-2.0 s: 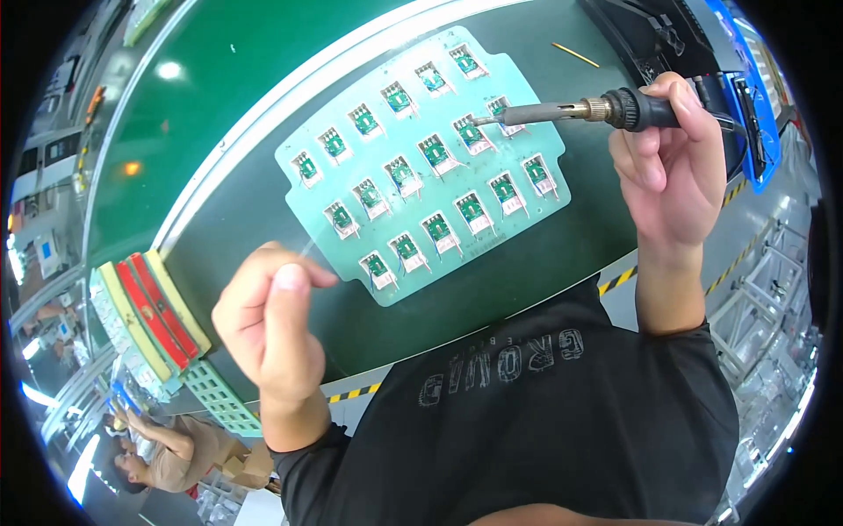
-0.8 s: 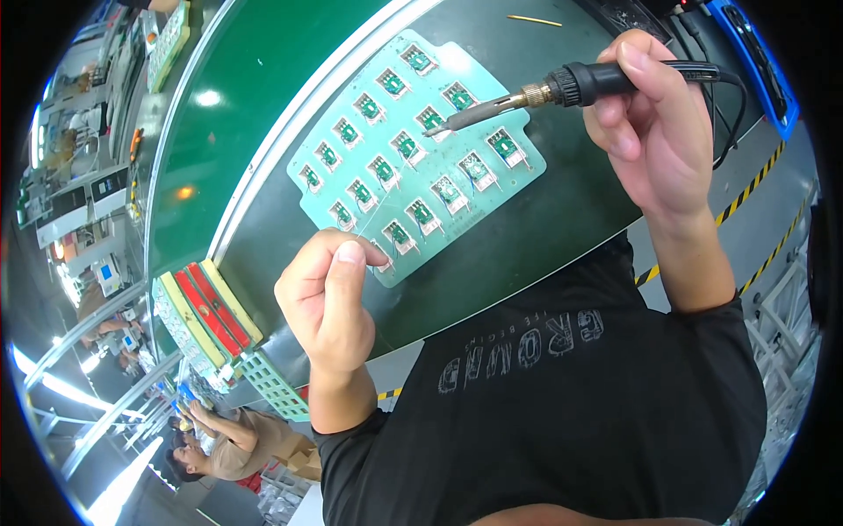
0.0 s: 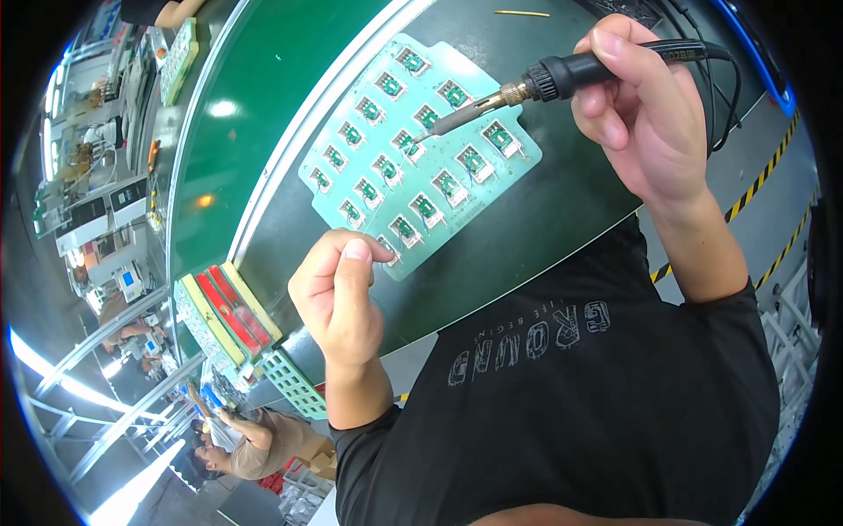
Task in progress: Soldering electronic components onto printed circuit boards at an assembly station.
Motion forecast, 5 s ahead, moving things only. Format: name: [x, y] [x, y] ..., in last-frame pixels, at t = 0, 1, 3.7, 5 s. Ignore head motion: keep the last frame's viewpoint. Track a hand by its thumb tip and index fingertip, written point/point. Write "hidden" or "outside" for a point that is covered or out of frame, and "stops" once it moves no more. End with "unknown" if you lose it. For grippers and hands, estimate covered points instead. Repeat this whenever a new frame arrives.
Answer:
black soldering iron: hidden [551, 87] [506, 16] [591, 1]
thin solder wire: [366, 231] [280, 236] [262, 243] [261, 230]
left hand: [355, 247]/[382, 256] [273, 244]/[302, 248] [261, 248]/[272, 235] [262, 234]/[269, 233]

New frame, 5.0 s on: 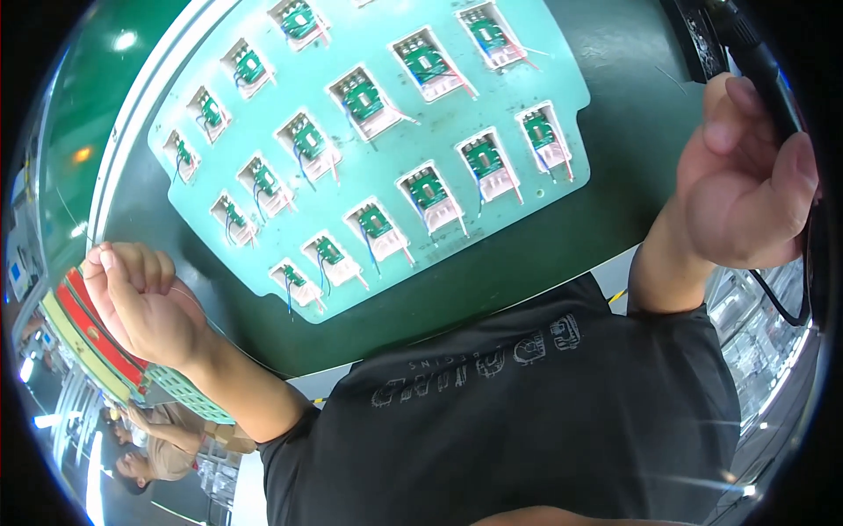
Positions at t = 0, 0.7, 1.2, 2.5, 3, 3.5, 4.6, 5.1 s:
black soldering iron: hidden hidden [702, 0] [476, 207] [491, 213] [505, 219] hidden [489, 213]

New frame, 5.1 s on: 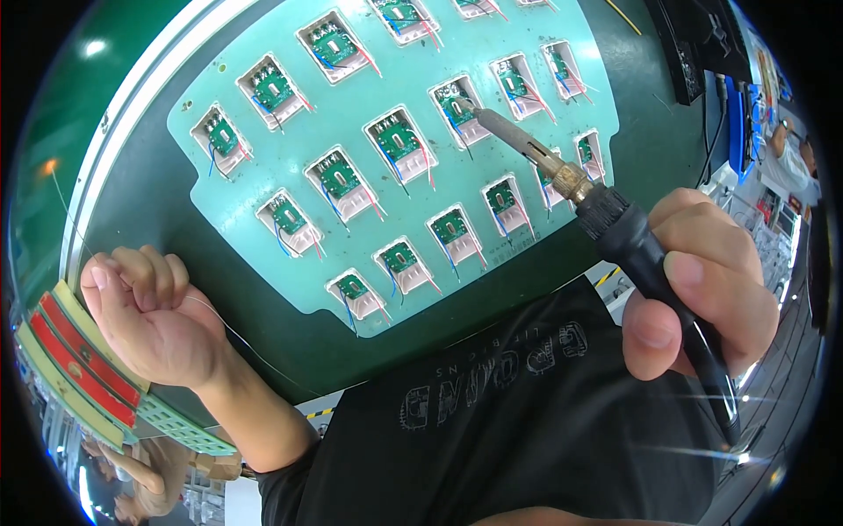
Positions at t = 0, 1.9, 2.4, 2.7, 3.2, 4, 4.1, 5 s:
black soldering iron: [610, 220] hidden [777, 126] [733, 53] [726, 56] stops
thin solder wire: [91, 255] hidden [70, 304] [133, 246] [274, 363] hidden hidden hidden
mint green slotted cover plate: [406, 147] [406, 147] [406, 147] [406, 147] [430, 130] [202, 450] [173, 487] [179, 421]
cream tray of circuit boards: hidden hidden hidden hidden hidden [426, 116] [426, 116] [379, 350]
left hand: [101, 265]/[122, 271] [96, 265]/[115, 269] [72, 305]/[106, 301] [133, 249]/[186, 243] [240, 233]/[267, 255] [219, 516]/[223, 504] [234, 523]/[227, 513] [210, 469]/[224, 462]
right hand: [633, 339]/[692, 260] [803, 203]/[797, 180] [793, 146]/[784, 141] [753, 64]/[742, 60] [623, 116]/[607, 67] [708, 90]/[687, 12] [663, 64]/[646, 5] [477, 219]/[586, 63]

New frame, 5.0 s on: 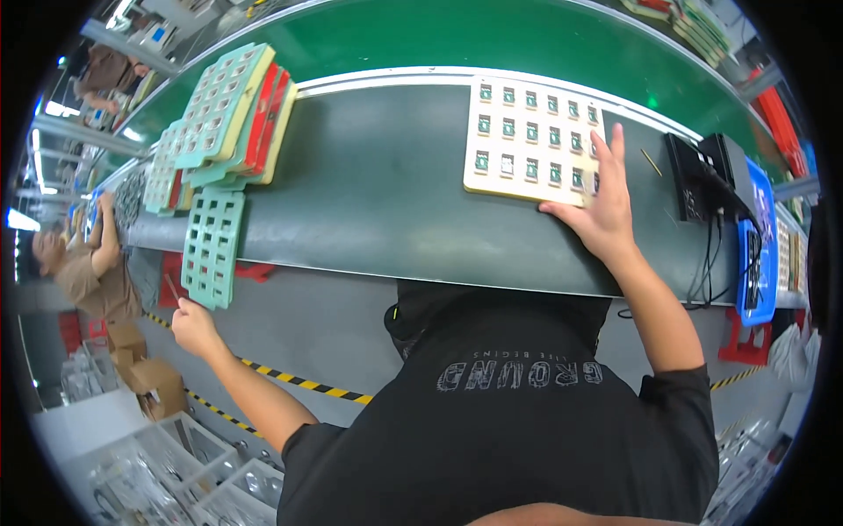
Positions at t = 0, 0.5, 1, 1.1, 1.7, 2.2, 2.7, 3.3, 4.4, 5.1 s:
black soldering iron: [711, 181] [711, 181] [711, 181] [711, 181] [711, 181] [711, 181] [711, 181] hidden hidden [741, 212]
thin solder wire: hidden hidden hidden hidden hidden hidden [433, 217] [432, 87] [432, 128] [391, 92]
cream tray of circuit boards: [533, 139] [507, 57] [462, 17] [405, 14] [405, 14] [405, 14] hidden hidden hidden hidden
mint green fixture with circuit boards: [221, 105] [221, 105] [221, 105] [221, 105] [218, 100] [355, 71] [542, 176] stops
left hand: [183, 294]/[192, 311] [192, 259]/[211, 257] [175, 203]/[193, 197] [179, 174]/[196, 174] [193, 141]/[186, 158] [282, 126]/[292, 116] [477, 177]/[480, 176] [428, 93]/[432, 114] [428, 126]/[427, 149] [386, 96]/[392, 105]
right hand: [554, 206]/[599, 134] [537, 101]/[568, 45] [526, 51]/outside [479, 41]/outside [270, 42]/[276, 47] [478, 66]/[461, 58] [618, 227]/[612, 213] [643, 244]/[643, 237] unknown

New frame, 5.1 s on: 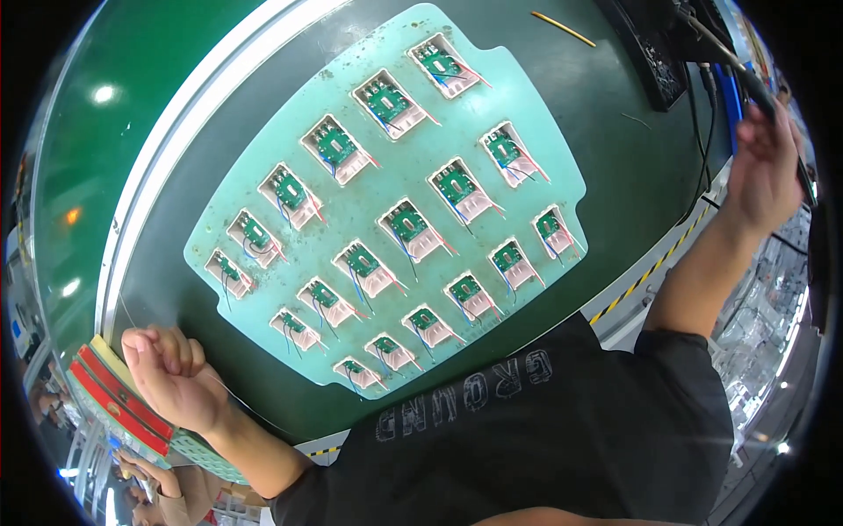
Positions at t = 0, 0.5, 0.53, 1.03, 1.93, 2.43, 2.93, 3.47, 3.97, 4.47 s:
black soldering iron: [753, 87] [748, 122] [740, 124] [598, 109] [588, 105] [591, 111] [615, 124] [616, 120] [597, 125] [604, 135]
left hand: [136, 337]/[149, 336] [141, 340]/[153, 338] [142, 341]/[155, 339] [145, 342]/[160, 351] [148, 335]/[159, 344] [147, 336]/[158, 345] [145, 337]/[156, 346] [138, 331]/[152, 342] [147, 336]/[159, 345] unknown

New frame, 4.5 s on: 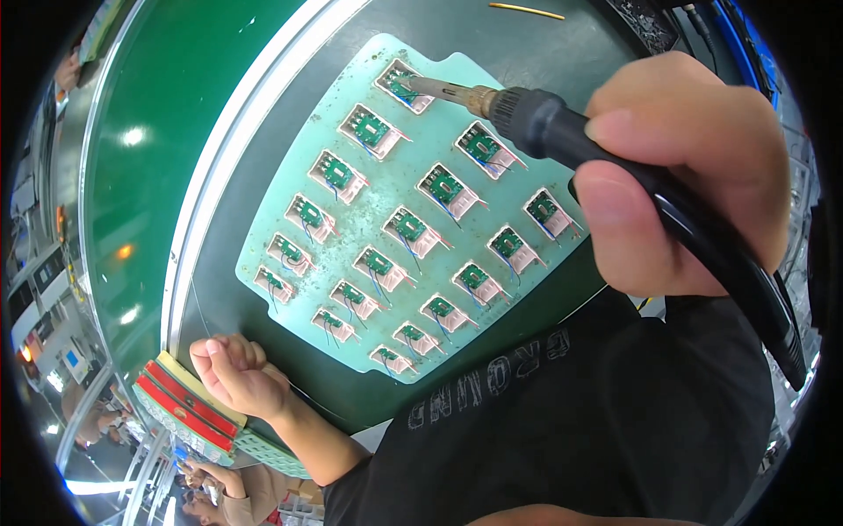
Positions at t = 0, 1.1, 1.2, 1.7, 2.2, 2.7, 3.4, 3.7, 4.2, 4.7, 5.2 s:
black soldering iron: [529, 121] [672, 174] [672, 181] [596, 208] [612, 209] [603, 206] [599, 207] [615, 211] [702, 151] [695, 266] [629, 289]
right hand: [581, 187]/[601, 115] [753, 244]/[745, 170] [746, 250]/[740, 176] [654, 285]/[681, 195] [650, 297]/[675, 239] [636, 284]/[656, 215] [638, 283]/[670, 206] [650, 300]/[680, 228] [777, 211]/[764, 156] [722, 353]/[736, 304] [665, 371]/[689, 329]

